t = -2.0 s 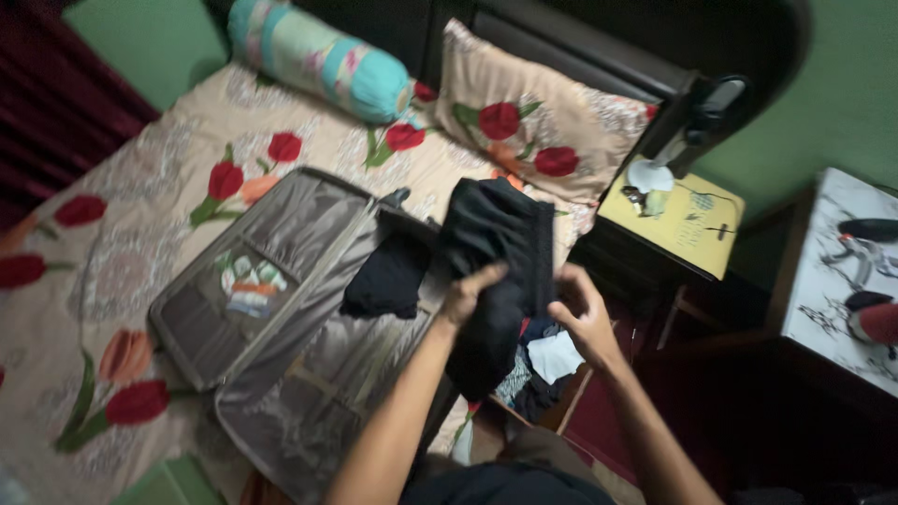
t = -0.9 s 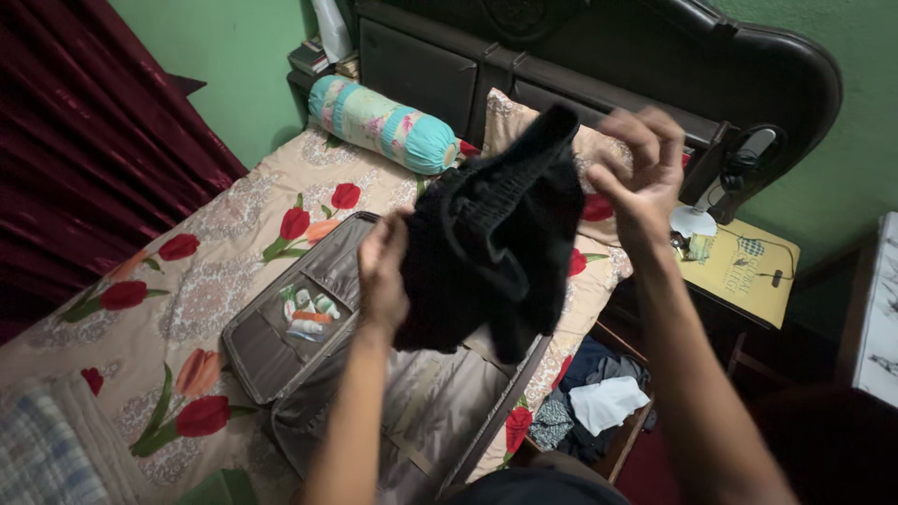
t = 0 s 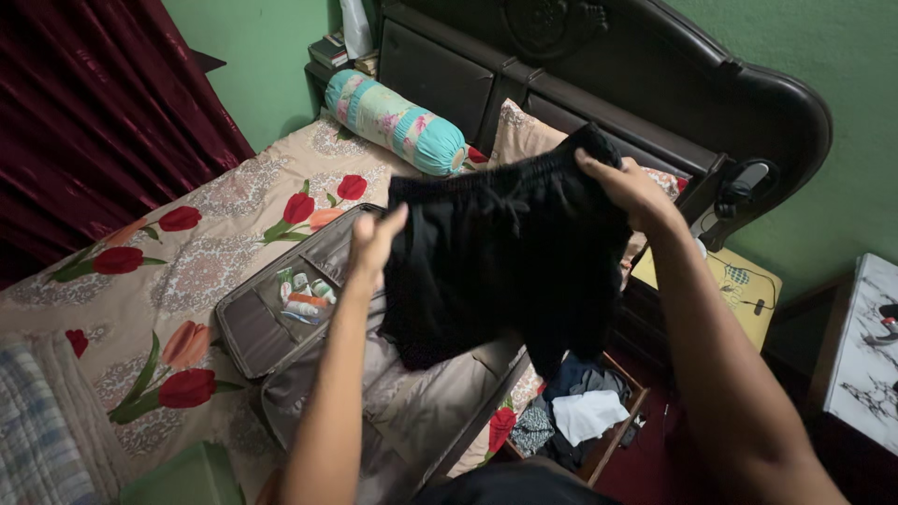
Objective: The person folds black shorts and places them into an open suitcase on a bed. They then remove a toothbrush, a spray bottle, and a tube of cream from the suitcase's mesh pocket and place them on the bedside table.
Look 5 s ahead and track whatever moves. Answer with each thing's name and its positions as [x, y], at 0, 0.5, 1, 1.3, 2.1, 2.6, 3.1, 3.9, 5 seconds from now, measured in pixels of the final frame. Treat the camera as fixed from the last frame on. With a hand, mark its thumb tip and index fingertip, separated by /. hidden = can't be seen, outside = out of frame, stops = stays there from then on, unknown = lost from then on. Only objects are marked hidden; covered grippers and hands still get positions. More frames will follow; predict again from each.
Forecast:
black shorts with drawstring: [502, 260] [474, 241] [480, 252] [462, 333] [485, 346] [494, 324] [456, 358] [521, 262] [548, 356]
left hand: [403, 207]/[396, 223] [479, 190]/[487, 157] [460, 188]/[467, 170] [438, 198]/[442, 200] [497, 352]/[487, 251] [469, 320]/[481, 290] [478, 287]/[483, 269] [494, 301]/[462, 244] [531, 330]/[523, 319]
right hand: [580, 154]/[592, 171] [503, 176]/[491, 162] [507, 235]/[498, 210] [520, 350]/[498, 332] [528, 342]/[499, 304] [511, 321]/[507, 293] [516, 329]/[498, 268] [550, 245]/[529, 236] [582, 353]/[562, 348]

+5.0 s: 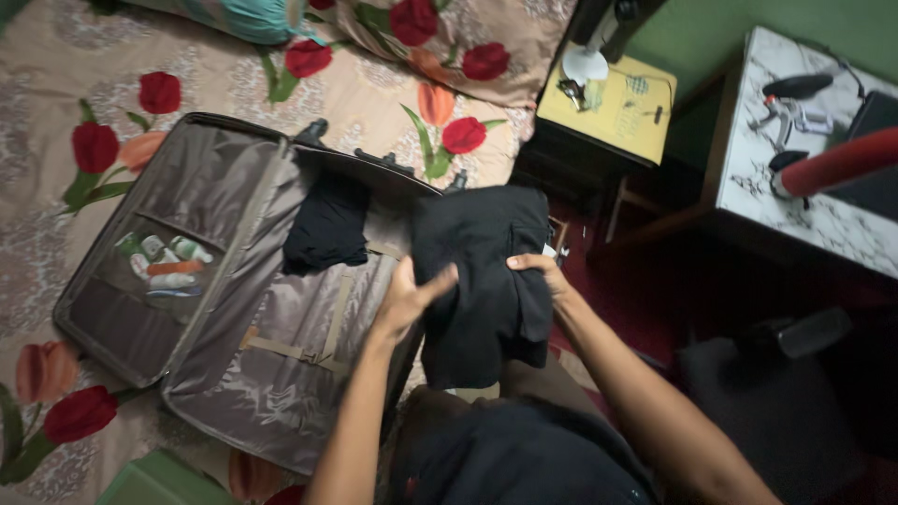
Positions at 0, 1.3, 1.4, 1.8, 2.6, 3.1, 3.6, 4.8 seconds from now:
black shorts with drawstring: [481, 281] [518, 285] [502, 290] stops
navy-black shorts: [327, 224] [327, 224] [327, 224] [327, 224] [327, 224] [315, 214] [327, 202] [344, 195]
left hand: [456, 272]/[444, 251] [534, 290]/[505, 280] [536, 305]/[514, 296] [506, 320]/[496, 314] [404, 299]/[386, 290] [406, 305]/[402, 304] [410, 303]/[405, 302] [397, 283]/[384, 244]
right hand: [514, 262]/[492, 259] [562, 281]/[584, 269] [556, 300]/[575, 283] [562, 306]/[560, 305] [394, 275]/[386, 272] [318, 248]/[305, 234] [316, 248]/[306, 236] [442, 211]/[412, 202]

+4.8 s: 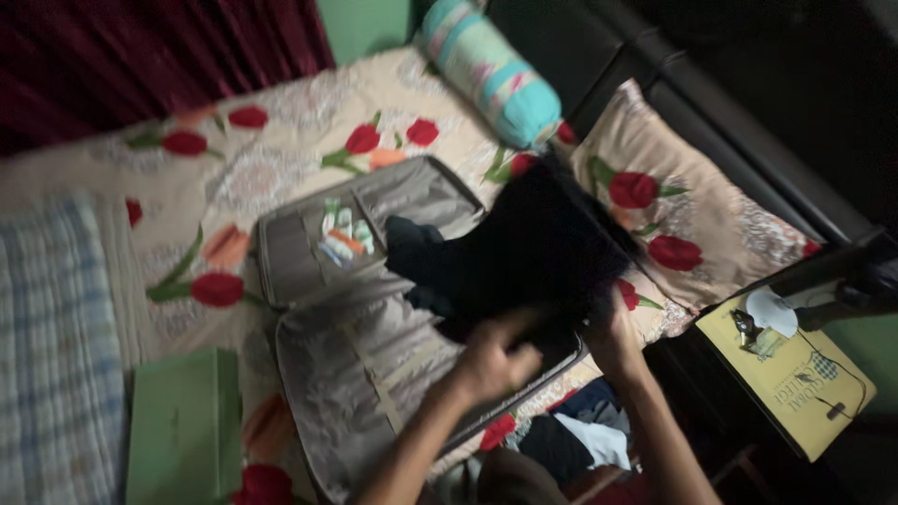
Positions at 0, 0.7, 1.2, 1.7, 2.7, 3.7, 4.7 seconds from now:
navy-black shorts: [512, 260] [498, 336] [407, 263] [346, 271] [354, 279] [414, 305] [444, 337]
left hand: [535, 351]/[546, 313] [467, 306]/[456, 296] [236, 267]/[233, 257] outside [206, 212]/[260, 204] [416, 301]/[448, 248] [361, 222]/[365, 200]
right hand: [611, 321]/[584, 297] [559, 273]/[543, 260] [538, 161]/[528, 158] [619, 132]/[577, 128] [470, 382]/[439, 316] [410, 266]/[408, 205] [565, 341]/[516, 314]

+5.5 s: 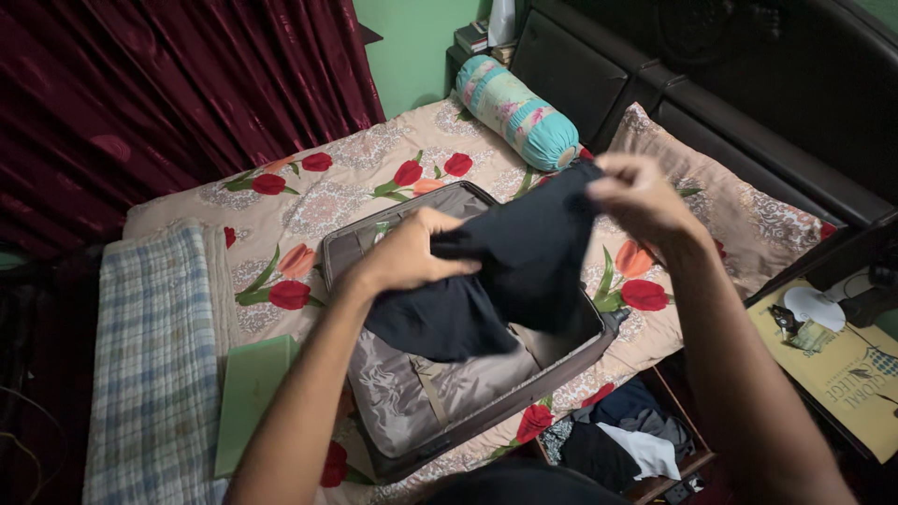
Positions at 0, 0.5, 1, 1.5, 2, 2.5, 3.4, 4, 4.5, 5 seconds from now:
navy-black shorts: [491, 274] [444, 272] [476, 237] [510, 274] [536, 279] [513, 333] outside [616, 403] stops
black shorts with zip pocket: [511, 281] [511, 281] [511, 281] [511, 281] [511, 281] [511, 281] [511, 281] [511, 281] [511, 281] [492, 251]
left hand: [475, 271]/[481, 245] [425, 248]/[442, 217] [404, 195]/[415, 191] [454, 202]/[472, 204] [493, 269]/[468, 201] [511, 326]/[507, 313] outside/[595, 487] [657, 485]/[652, 479] [545, 347]/[544, 348] [503, 287]/[498, 284]
right hand: [579, 186]/[572, 180] [485, 247]/[479, 202] [499, 212]/[501, 186] [517, 263]/[517, 237] [568, 238]/[543, 232] [534, 361]/[525, 351] outside [659, 437]/[655, 455] [632, 421]/[622, 423] [545, 326]/[540, 324]

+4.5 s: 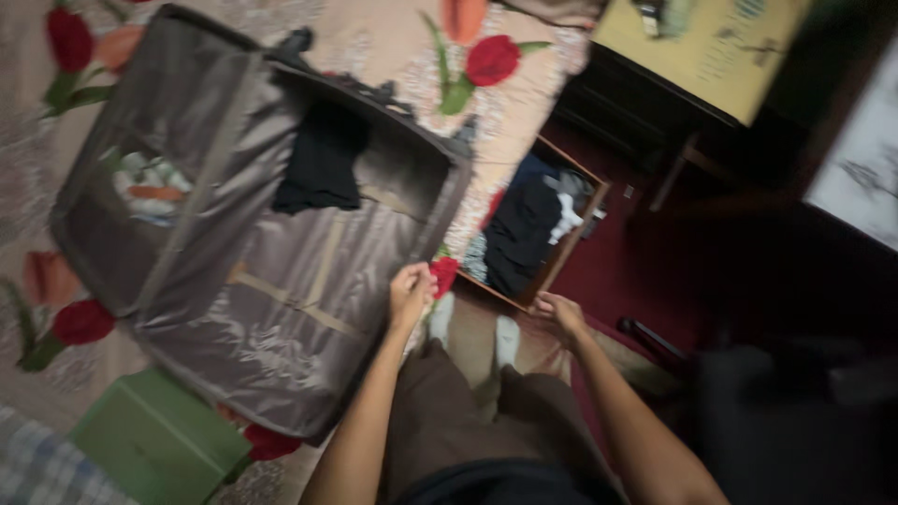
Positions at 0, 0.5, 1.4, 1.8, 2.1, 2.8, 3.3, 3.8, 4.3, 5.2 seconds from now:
black shorts with zip pocket: [323, 159] [318, 148] [283, 279] [213, 366] [178, 390] [230, 311] [329, 451] [124, 456] outside outside
left hand: [428, 273]/[428, 267] [350, 187]/[343, 182] [163, 323]/[148, 277] [4, 476]/outside outside [83, 435]/[182, 339] outside outside outside unknown
right hand: [545, 293]/[537, 296] [414, 261]/[408, 255] [312, 262]/[304, 204] [306, 399]/[239, 335] [231, 315]/[218, 285] [146, 437]/[133, 407] outside/[138, 497] outside outside/[147, 469] unknown

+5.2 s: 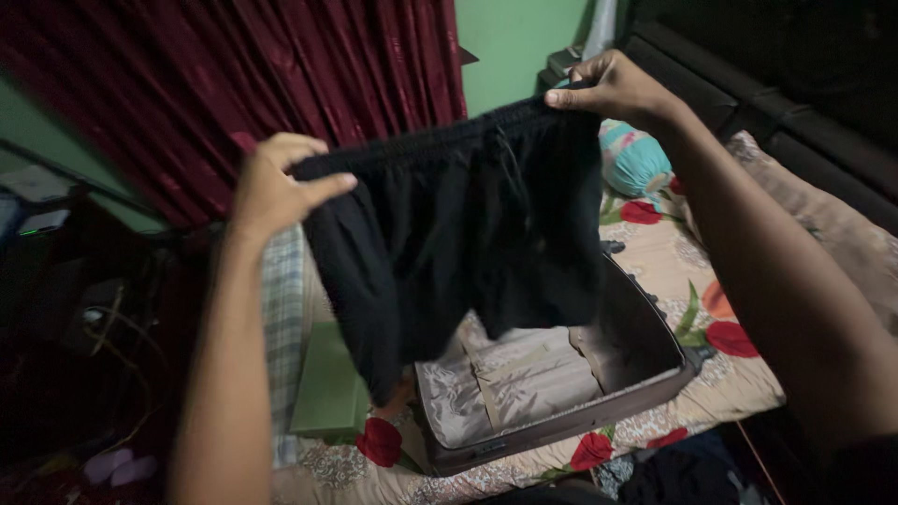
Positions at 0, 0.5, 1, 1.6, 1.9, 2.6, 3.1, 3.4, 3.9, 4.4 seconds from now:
black shorts with zip pocket: [456, 231] [393, 171] [437, 230] [414, 146] [421, 216] [467, 172] [475, 242] [457, 286] [505, 312] [474, 266]
left hand: [351, 182]/[331, 159] [174, 92]/[133, 90] [233, 110]/[189, 139] [250, 69]/[226, 84] [261, 74]/[265, 85] [407, 108]/[352, 55] [418, 78]/[402, 78] [366, 95]/[363, 113] [479, 300]/[438, 217] [456, 272]/[436, 262]
right hand: [556, 106]/[585, 111] [595, 30]/[585, 60] [521, 49]/[537, 3] [521, 13]/[521, 6] [482, 6]/[473, 6] [462, 61]/[424, 5] [484, 177]/[464, 148] [494, 251]/[476, 229] [532, 268]/[511, 256] [552, 205]/[535, 178]

